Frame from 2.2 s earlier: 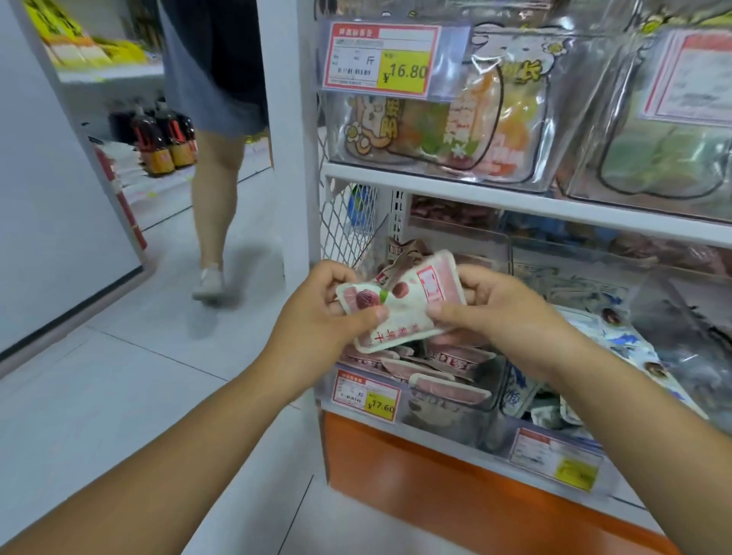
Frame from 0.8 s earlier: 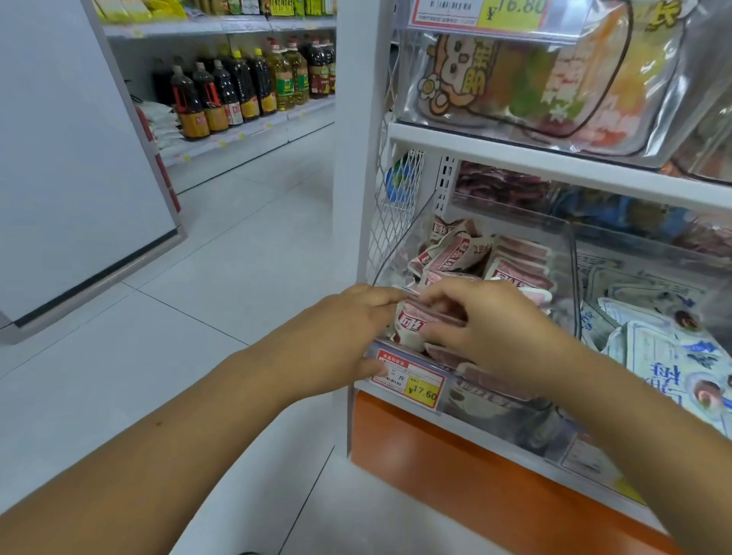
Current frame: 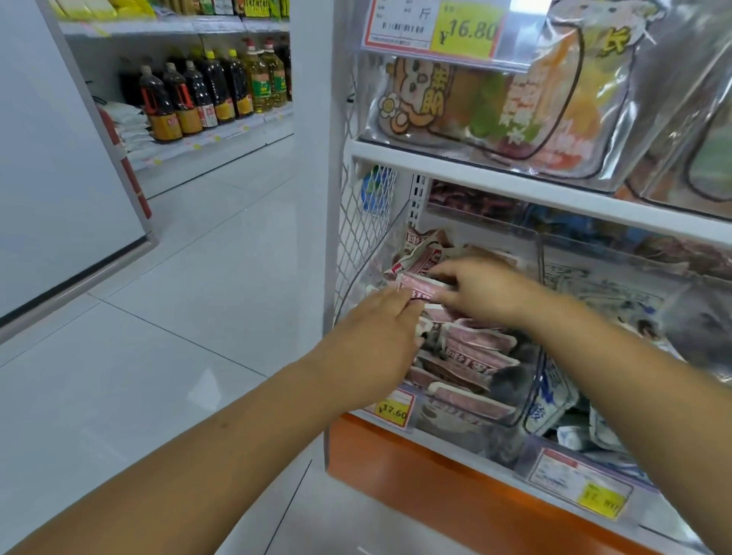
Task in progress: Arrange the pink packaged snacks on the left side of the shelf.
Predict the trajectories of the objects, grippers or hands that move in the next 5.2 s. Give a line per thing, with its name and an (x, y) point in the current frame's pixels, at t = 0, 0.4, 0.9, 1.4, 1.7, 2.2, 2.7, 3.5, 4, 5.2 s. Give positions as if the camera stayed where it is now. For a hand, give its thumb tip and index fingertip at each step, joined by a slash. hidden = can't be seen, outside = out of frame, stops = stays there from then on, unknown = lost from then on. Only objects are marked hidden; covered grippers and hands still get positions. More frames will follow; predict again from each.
pink and white snack packet: (422, 287) (432, 302) hidden hidden hidden hidden hidden hidden hidden hidden
pink and white snack packet: hidden hidden hidden (426, 272) (413, 272) (416, 276) (421, 275) (419, 272) (432, 259) (499, 335)
left hand: (416, 333)/(418, 301) (426, 318)/(426, 273) (428, 320)/(429, 307) (427, 325)/(432, 304) (429, 321)/(436, 304) (431, 323)/(439, 309) (427, 328)/(432, 325) (429, 323)/(431, 302) (429, 325)/(431, 302) (436, 359)/(439, 321)
right hand: (433, 294)/(433, 289) (440, 296)/(425, 304) (432, 297)/(423, 288) (435, 274)/(417, 261) (431, 287)/(406, 289) (404, 290)/(405, 264) (434, 292)/(414, 283) (433, 259)/(427, 258) (449, 236)/(444, 244) (514, 336)/(539, 343)

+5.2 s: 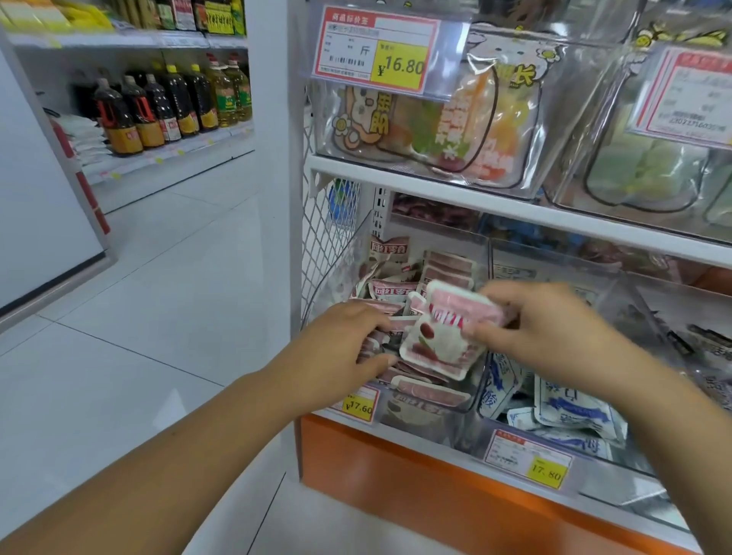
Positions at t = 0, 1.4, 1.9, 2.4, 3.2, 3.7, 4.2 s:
pink and white snack packet: (450, 328) (415, 348) (412, 343) (433, 347) hidden hidden hidden
pink and white snack packet: hidden hidden hidden hidden hidden (375, 278) (381, 260)
left hand: (396, 355)/(399, 320) (396, 368)/(403, 356) (393, 366)/(402, 359) (417, 362)/(420, 338) (384, 318)/(386, 272) (383, 321)/(388, 290) (392, 310)/(391, 268)
right hand: (463, 328)/(483, 334) (417, 368)/(423, 354) (434, 372)/(416, 341) (428, 364)/(443, 358) (385, 304)/(388, 308) (382, 280)/(374, 281) (377, 273)/(376, 268)

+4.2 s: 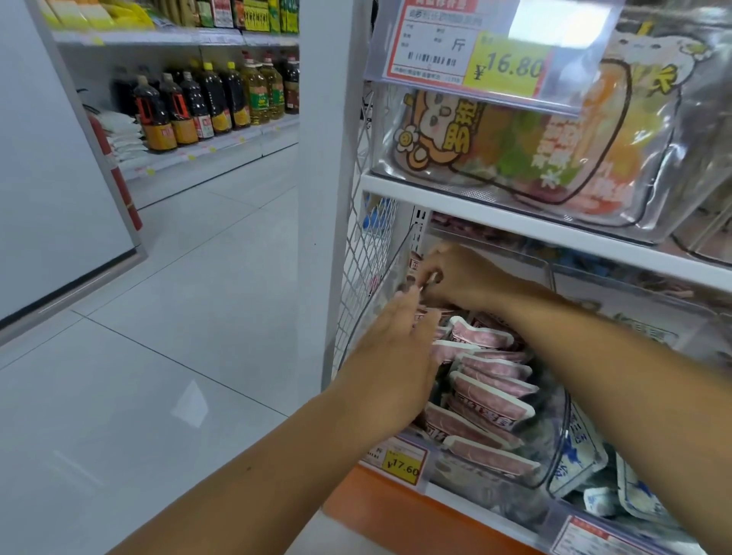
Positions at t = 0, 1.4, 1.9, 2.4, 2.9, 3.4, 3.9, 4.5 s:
pink and white snack packet: (423, 283) (466, 320) (433, 323) (421, 321) (446, 312) (488, 287) (405, 335) hidden
left hand: (439, 347)/(438, 297) (441, 335)/(437, 267) (421, 388)/(428, 358) (409, 395)/(416, 371) (439, 361)/(427, 297) (426, 371)/(431, 329) (407, 394)/(404, 373) (425, 362)/(429, 318)
right hand: (418, 297)/(417, 291) (479, 323)/(472, 276) (431, 347)/(447, 322) (433, 318)/(438, 306) (448, 329)/(454, 303) (500, 286)/(521, 279) (419, 353)/(422, 344) (446, 338)/(465, 337)

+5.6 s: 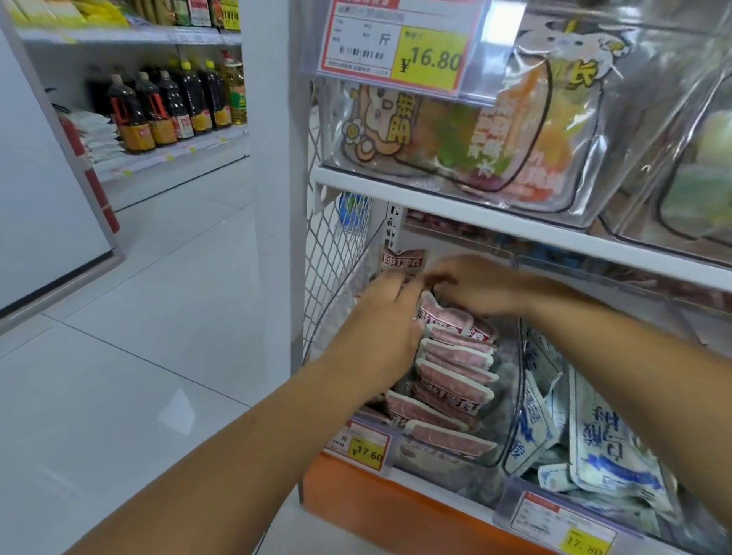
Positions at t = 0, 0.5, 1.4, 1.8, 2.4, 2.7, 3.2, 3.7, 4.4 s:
pink and white snack packet: (403, 261) (403, 261) (403, 261) (403, 261) (403, 261) (403, 261) (403, 261) (396, 265) (423, 259)
left hand: (421, 319)/(425, 277) (416, 317)/(414, 287) (416, 322)/(411, 293) (415, 321)/(410, 293) (415, 322)/(412, 293) (417, 325)/(412, 293) (415, 327)/(410, 297) (415, 324)/(408, 297) (415, 327)/(409, 287)
right hand: (435, 288)/(419, 296) (417, 292)/(411, 273) (413, 276)/(412, 258) (404, 283)/(400, 264) (403, 290)/(392, 270) (399, 289)/(414, 263) (386, 293)/(388, 264) (401, 287)/(400, 265) (431, 248)/(424, 244)

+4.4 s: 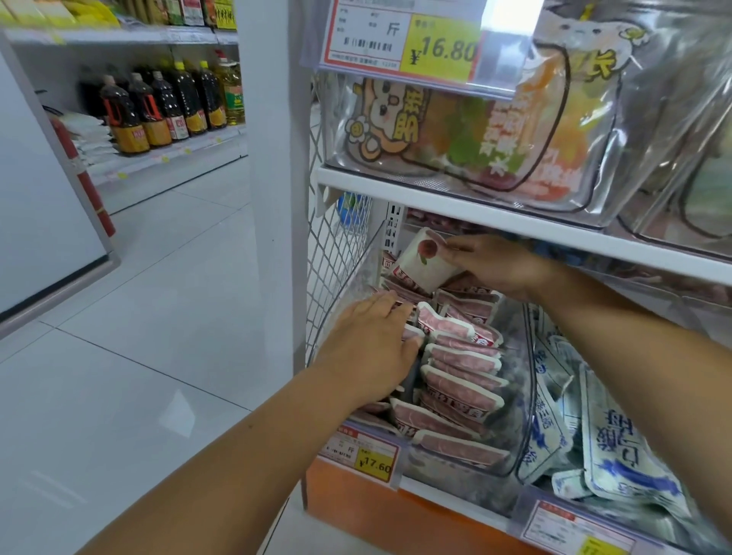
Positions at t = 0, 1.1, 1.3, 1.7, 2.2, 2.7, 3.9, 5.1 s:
pink and white snack packet: (428, 261) (439, 311) (443, 310) (394, 298) (375, 304) hidden hidden hidden
left hand: (420, 331)/(412, 289) (425, 324)/(423, 303) (412, 313)/(416, 294) (366, 404)/(383, 372) (388, 374)/(399, 319) (409, 332)/(410, 292) (420, 320)/(415, 279) (393, 373)/(409, 327)
right hand: (435, 249)/(427, 245) (448, 319)/(429, 299) (448, 306)/(447, 285) (402, 300)/(420, 294) (394, 331)/(393, 335) (425, 273)/(415, 270) (424, 247)/(432, 254) (396, 289)/(396, 286)

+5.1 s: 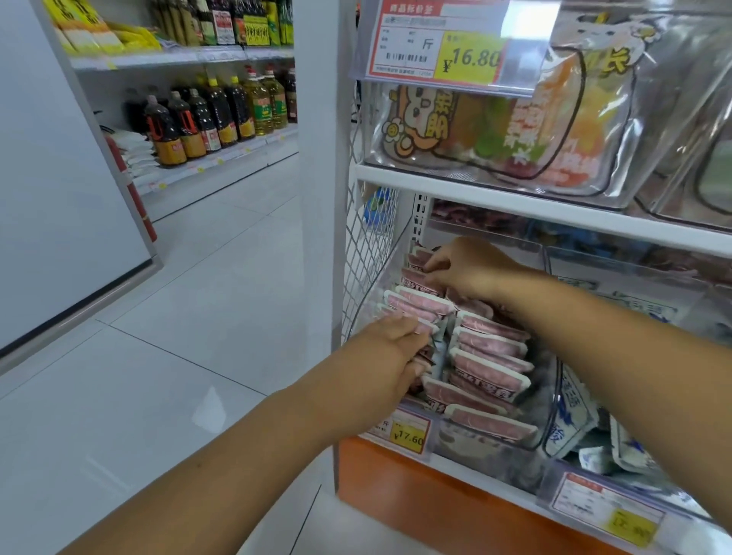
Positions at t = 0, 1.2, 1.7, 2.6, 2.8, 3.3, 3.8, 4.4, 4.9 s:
pink and white snack packet: (460, 398) (460, 398) (460, 398) (458, 387) (488, 378) (490, 360) hidden hidden hidden
left hand: (424, 354)/(438, 313) (398, 419)/(422, 359) (406, 408)/(418, 375) (412, 407)/(426, 388) (409, 399)/(421, 378) (451, 388)/(457, 360) (490, 340)/(496, 293) (466, 338)/(480, 316) (465, 338)/(482, 317)
right hand: (424, 280)/(423, 278) (450, 365)/(444, 355) (479, 391)/(466, 378) (466, 395)/(503, 397) (497, 372)/(510, 380) (496, 341)/(495, 332) (489, 290)/(495, 296) (504, 286)/(484, 281) (460, 299)/(493, 301)

